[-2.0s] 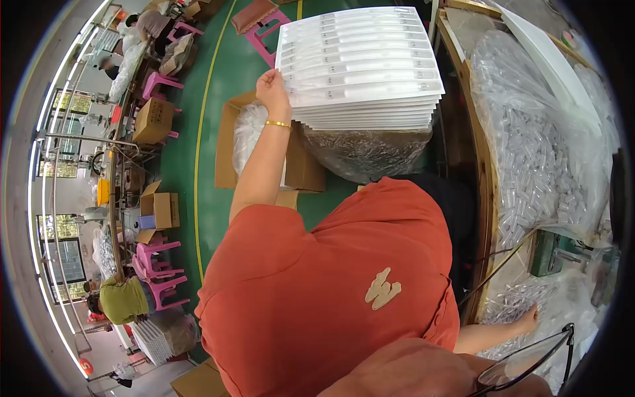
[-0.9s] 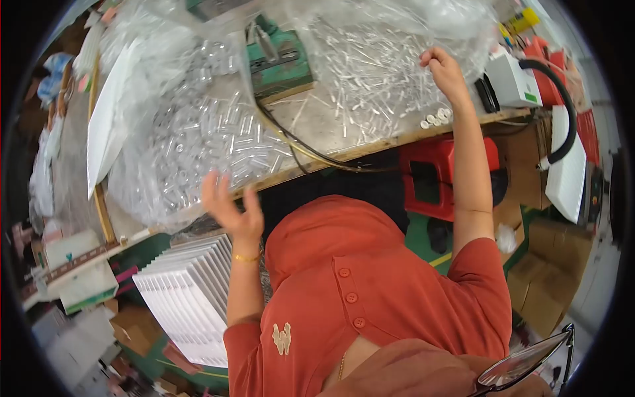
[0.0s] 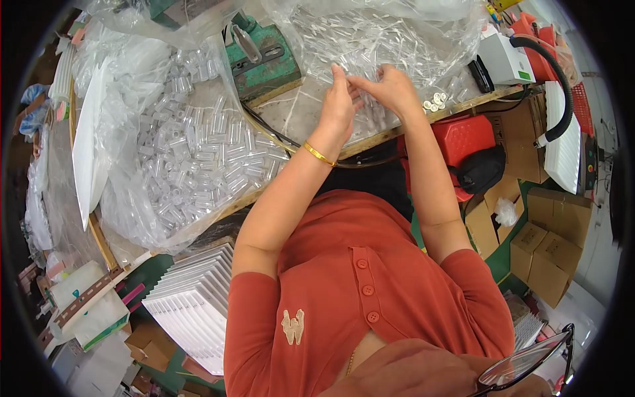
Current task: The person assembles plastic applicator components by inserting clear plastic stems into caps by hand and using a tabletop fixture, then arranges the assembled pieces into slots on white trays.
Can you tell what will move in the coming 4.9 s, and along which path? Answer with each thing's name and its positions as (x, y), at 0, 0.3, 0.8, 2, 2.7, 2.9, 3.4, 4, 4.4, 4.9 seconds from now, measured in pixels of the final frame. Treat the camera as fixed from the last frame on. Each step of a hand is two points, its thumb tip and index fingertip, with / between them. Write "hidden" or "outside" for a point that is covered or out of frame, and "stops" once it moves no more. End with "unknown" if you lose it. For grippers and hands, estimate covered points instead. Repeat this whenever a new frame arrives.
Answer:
bunch of clear applicator stems: (371, 99) (380, 74) (381, 11) (366, 25) (363, 29) (377, 31) (373, 17) (378, 43) (373, 42) (384, 40)
left hand: (336, 65)/(356, 79) (351, 55)/(360, 64) (406, 28)/(378, 7) (335, 20)/(355, 13) outside outside (336, 16)/(365, 14) (382, 40)/(387, 46) (345, 32)/(369, 40) (349, 40)/(371, 63)
right hand: (356, 80)/(383, 75) (365, 63)/(364, 59) (362, 18)/(373, 4) (352, 20)/(355, 10) (347, 46)/(344, 40) (357, 34)/(355, 29) (359, 5)/(363, 1) (363, 20)/(357, 26) (369, 20)/(369, 18) (369, 26)/(366, 26)

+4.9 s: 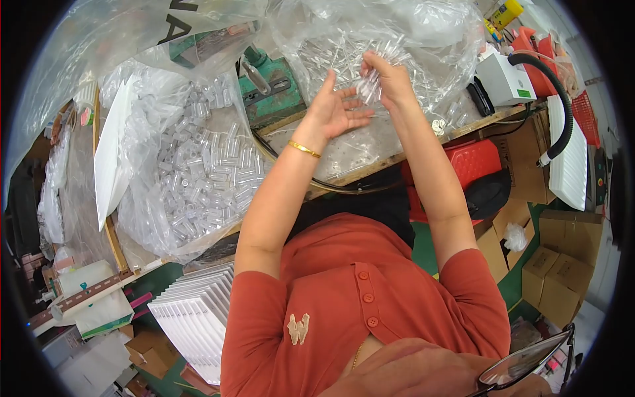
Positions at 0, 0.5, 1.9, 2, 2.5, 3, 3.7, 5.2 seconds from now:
bunch of clear applicator stems: (377, 71) (375, 72) (406, 49) (420, 46) (399, 66) (410, 72) (375, 91) (369, 71)
small bunch of clear stems: hidden hidden (360, 103) (360, 103) (358, 91) (359, 102) (350, 115) hidden
left hand: (345, 74)/(368, 94) (369, 83)/(373, 81) (375, 115)/(367, 112) (371, 112)/(363, 110) (367, 97)/(360, 96) (374, 107)/(368, 107) (367, 121)/(365, 118) (348, 40)/(363, 51)
right hand: (363, 59)/(361, 60) (361, 56)/(352, 59) (418, 30)/(407, 31) (434, 30)/(427, 31) (390, 54)/(389, 57) (385, 65)/(386, 60) (373, 83)/(370, 60) (357, 83)/(362, 81)

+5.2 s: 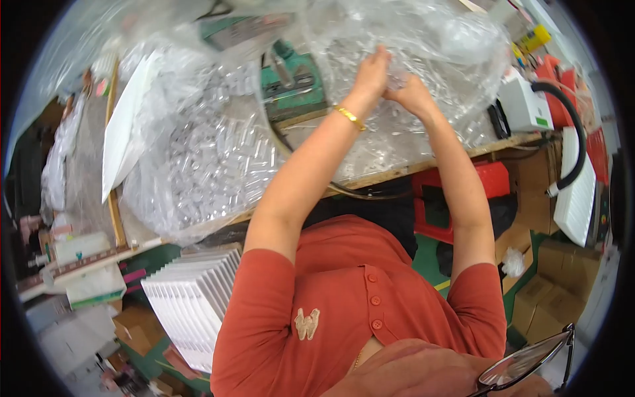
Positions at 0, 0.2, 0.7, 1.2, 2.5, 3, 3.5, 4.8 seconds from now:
bunch of clear applicator stems: (396, 79) (393, 74) (372, 89) (332, 127) (313, 120) (300, 75) (337, 86) (312, 99)
clear white-tipped stem: hidden hidden (291, 94) (298, 125) hidden hidden hidden hidden
left hand: (379, 46)/(392, 58) (375, 44)/(385, 57) (274, 105)/(272, 100) (297, 128)/(297, 130) (271, 118)/(275, 121) (267, 46)/(267, 40) (277, 54)/(267, 43) (278, 112)/(275, 108)
right hand: (382, 89)/(387, 88) (377, 91)/(382, 79) (366, 69)/(358, 68) (325, 133)/(320, 119) (311, 126)/(311, 120) (278, 71)/(285, 66) (317, 79)/(320, 74) (298, 112)/(301, 102)

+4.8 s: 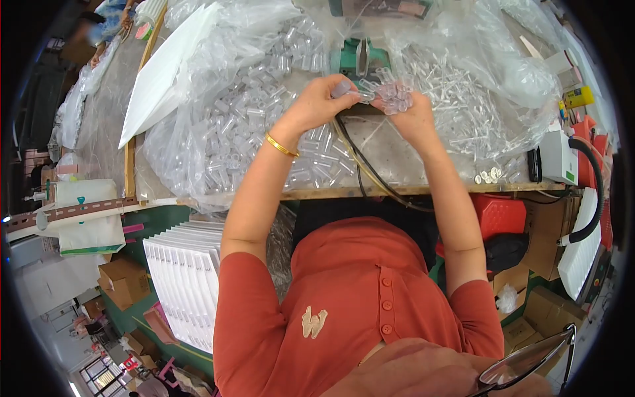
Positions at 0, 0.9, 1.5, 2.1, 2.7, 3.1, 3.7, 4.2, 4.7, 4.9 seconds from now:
bunch of clear applicator stems: (393, 97) (414, 92) (398, 107) (397, 103) (388, 66) (409, 87) (415, 100) (392, 103) (394, 100) (397, 99)
left hand: (358, 100)/(354, 95) (371, 42)/(362, 33) (275, 72)/(269, 70) (345, 85)/(339, 87) (366, 36)/(359, 33) (368, 42)/(358, 30) (305, 67)/(289, 68) (300, 84)/(285, 78) (345, 66)/(339, 72) (351, 72)/(345, 77)
right hand: (376, 105)/(380, 96) (402, 76)/(405, 76) (376, 105)/(380, 99) (370, 109)/(380, 101) (366, 51)/(372, 48) (403, 68)/(403, 67) (397, 89)/(401, 83) (366, 102)/(371, 95) (367, 104)/(374, 96) (371, 102)/(378, 94)

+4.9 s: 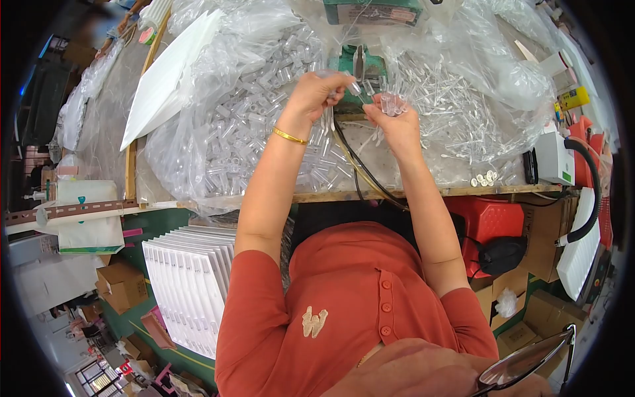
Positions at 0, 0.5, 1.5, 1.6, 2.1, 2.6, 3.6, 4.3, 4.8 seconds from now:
bunch of clear applicator stems: (392, 104) (381, 67) (419, 123) (416, 121) (415, 114) (417, 119) (417, 112) (417, 115) (417, 123)
bunch of assembled clear applicators: hidden hidden (200, 239) (183, 275) (175, 306) (184, 314) (188, 306) hidden hidden
left hand: (348, 78)/(342, 83) (357, 37)/(351, 30) (205, 233)/(199, 226) (170, 282)/(170, 279) (170, 311)/(167, 314) (181, 323)/(173, 321) (196, 310)/(187, 308) (186, 286)/(183, 286) (238, 184)/(232, 177)
right hand: (367, 107)/(374, 99) (361, 53)/(367, 54) (421, 95)/(420, 100) (418, 96)/(418, 100) (417, 92)/(417, 94) (414, 95)/(416, 97) (416, 91)/(416, 94) (419, 91)/(417, 96) (402, 115)/(403, 103)

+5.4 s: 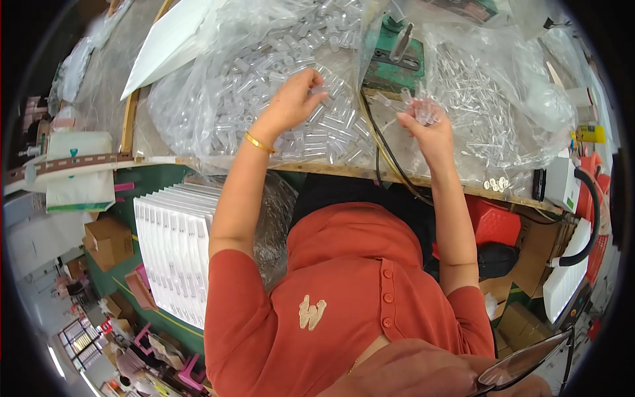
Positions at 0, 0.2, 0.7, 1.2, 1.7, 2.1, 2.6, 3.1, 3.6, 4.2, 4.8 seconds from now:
bunch of clear applicator stems: (425, 111) (418, 99) (432, 98) (428, 58) (455, 90) (451, 95) (438, 110) (424, 106) (429, 97) (432, 63) (437, 88)
clear plastic cap: (319, 91) (351, 86) (385, 78) hidden hidden hidden hidden hidden hidden hidden hidden
left hand: (322, 98)/(319, 83) (354, 93)/(352, 86) (395, 85)/(389, 85) (422, 21)/(416, 14) (422, 32)/(414, 20) (424, 24)/(420, 16) (336, 43)/(336, 42) (317, 48)/(308, 41) (389, 48)/(379, 58) (418, 23)/(409, 23) (424, 30)/(416, 16)
right hand: (401, 113)/(410, 103) (394, 104)/(403, 95) (407, 98)/(414, 90) (413, 38)/(419, 39) (447, 73)/(447, 71) (440, 84)/(439, 80) (422, 99)/(422, 90) (405, 104)/(407, 97) (406, 92)/(411, 86) (413, 44)/(418, 46) (432, 71)/(427, 71)

